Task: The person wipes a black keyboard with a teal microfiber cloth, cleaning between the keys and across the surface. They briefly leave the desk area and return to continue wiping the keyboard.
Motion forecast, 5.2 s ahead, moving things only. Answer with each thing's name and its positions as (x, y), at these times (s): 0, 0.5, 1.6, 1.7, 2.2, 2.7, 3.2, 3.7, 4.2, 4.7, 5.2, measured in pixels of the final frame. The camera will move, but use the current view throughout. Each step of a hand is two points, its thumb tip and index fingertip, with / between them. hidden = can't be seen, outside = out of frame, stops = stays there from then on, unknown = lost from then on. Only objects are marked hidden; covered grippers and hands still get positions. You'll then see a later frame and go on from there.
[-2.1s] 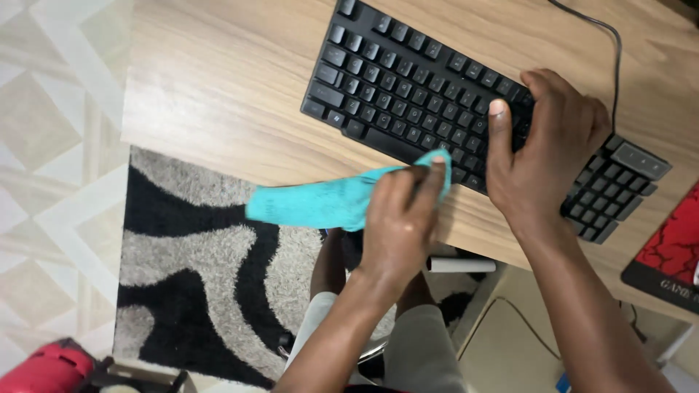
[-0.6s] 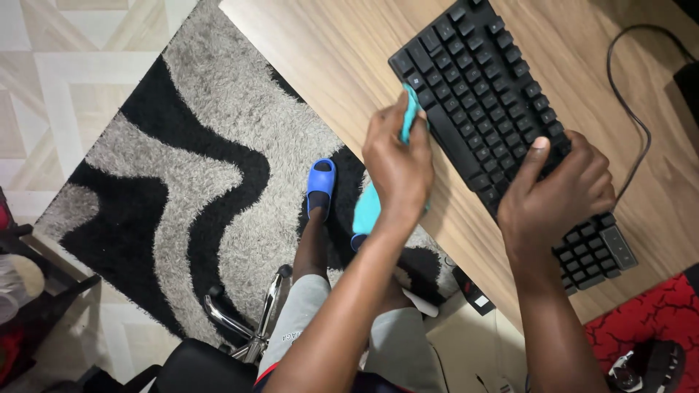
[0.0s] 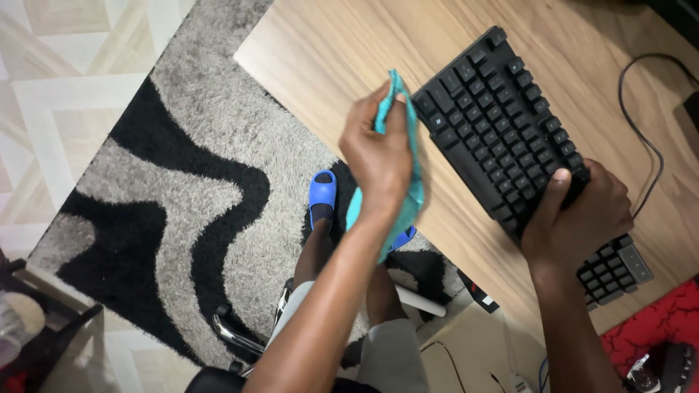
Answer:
teal microfiber cloth: (408, 175) (382, 159) (396, 128) (391, 131) (531, 225) (639, 384) (622, 355) (654, 376) (632, 359) (644, 358) (637, 352)
left hand: (402, 101)/(394, 85) (415, 93)/(438, 54) (498, 16)/(506, 7) (486, 31)/(495, 10) (547, 198)/(556, 190) (651, 326)/(655, 293) (576, 307)/(648, 275) (578, 312)/(642, 277) (550, 322)/(588, 299) stops
right hand: (558, 172)/(572, 166) (557, 166)/(582, 156) (566, 169)/(586, 161) (567, 173)/(591, 159) (646, 254)/(632, 212) (695, 378)/(687, 358) (650, 313)/(654, 299) (681, 308)/outside (658, 291)/(680, 288) (675, 302)/(688, 289) (669, 299)/(678, 289)

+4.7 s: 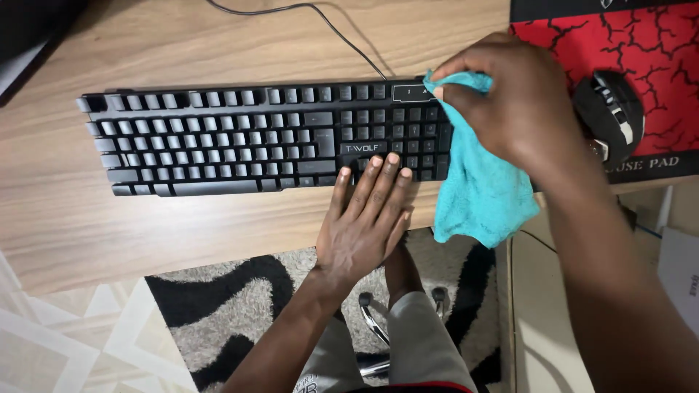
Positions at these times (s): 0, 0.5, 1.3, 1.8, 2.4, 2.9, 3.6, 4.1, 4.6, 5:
teal microfiber cloth: (477, 177) (480, 170) (481, 167) (480, 166) (477, 165) (473, 168) (476, 162) (477, 165) stops
right hand: (449, 99)/(439, 79) (453, 96)/(452, 76) (458, 98)/(457, 74) (446, 94)/(457, 77) (442, 94)/(438, 73) (422, 96)/(428, 78) (451, 88)/(453, 62) (448, 91)/(447, 74) (454, 90)/(448, 69) (448, 90)/(447, 70)

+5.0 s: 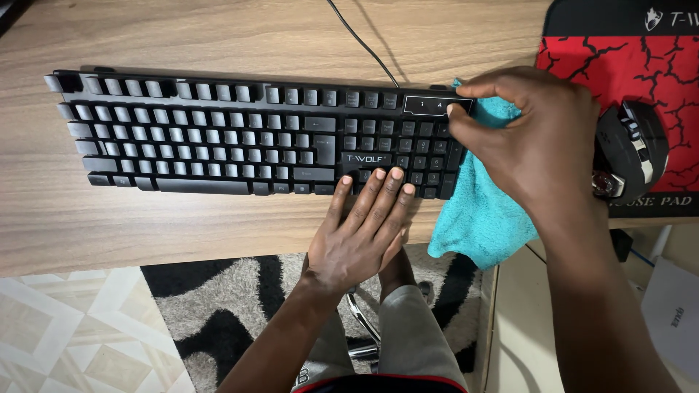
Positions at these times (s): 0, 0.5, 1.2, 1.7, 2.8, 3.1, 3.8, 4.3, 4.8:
teal microfiber cloth: (481, 199) (484, 194) (486, 190) (488, 187) (467, 209) stops
right hand: (463, 111)/(466, 89) (472, 111)/(465, 89) (483, 107)/(479, 93) (486, 106)/(483, 93) (468, 120)/(476, 102) (468, 119)/(476, 101) (470, 116)/(473, 100) stops

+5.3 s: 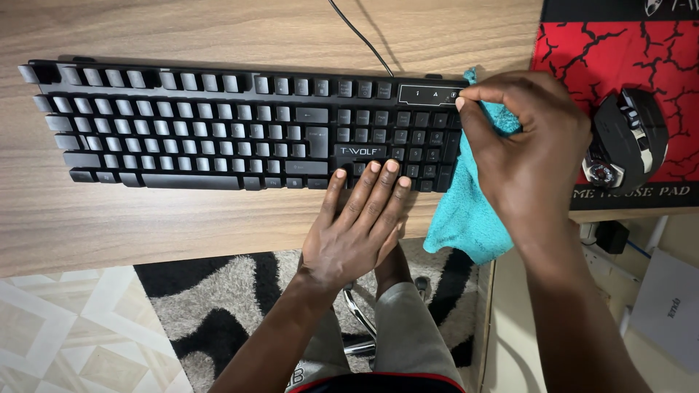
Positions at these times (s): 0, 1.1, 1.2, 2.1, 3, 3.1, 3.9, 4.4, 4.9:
teal microfiber cloth: (465, 201) (464, 202) (463, 203) (490, 201) outside hidden (591, 63) (593, 65) (552, 81)
left hand: (402, 221)/(404, 181) (403, 219)/(406, 179) (402, 219)/(405, 179) (406, 224)/(403, 182) (414, 385)/(418, 330) outside/(385, 358) (395, 256)/(400, 244) (394, 261)/(396, 249) (379, 324)/(387, 305)
right hand: (467, 105)/(468, 93) (465, 110)/(468, 104) (462, 114)/(464, 107) (508, 163)/(505, 152) unknown

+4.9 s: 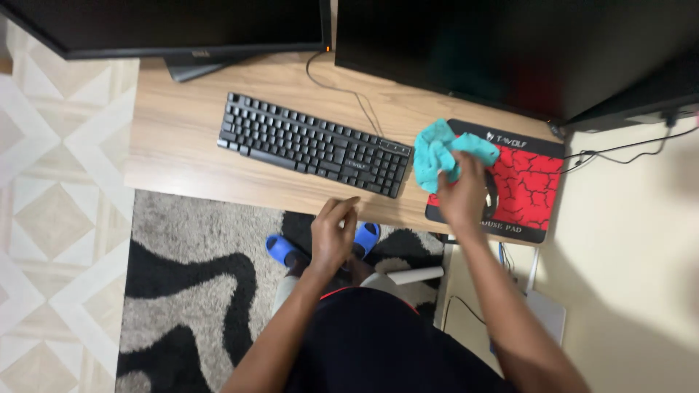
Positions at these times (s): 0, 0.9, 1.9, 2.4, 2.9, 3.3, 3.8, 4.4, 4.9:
left hand: (354, 212)/(360, 199) (263, 282)/(265, 268) (253, 289)/(249, 286) outside/(64, 388) outside outside outside outside outside
right hand: (442, 176)/(452, 156) (283, 260)/(283, 251) (260, 274)/(262, 273) (85, 373)/(96, 379) outside outside outside outside outside

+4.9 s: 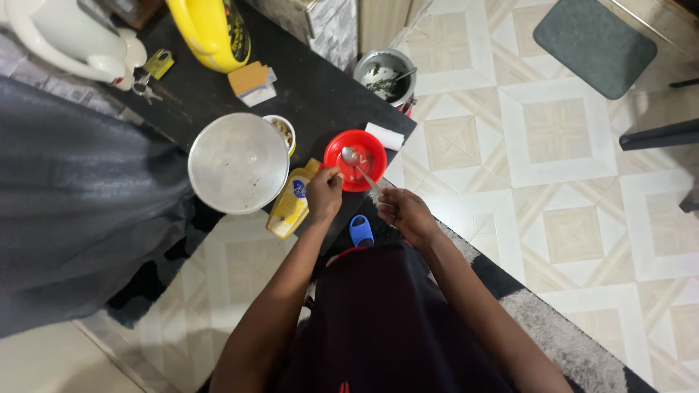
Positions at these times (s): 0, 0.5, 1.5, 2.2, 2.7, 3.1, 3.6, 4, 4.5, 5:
left hand: (340, 176)/(339, 169) (491, 279)/(493, 277) outside outside outside outside outside outside outside outside
right hand: (388, 189)/(384, 191) (510, 296)/(504, 287) outside outside outside outside outside outside outside outside

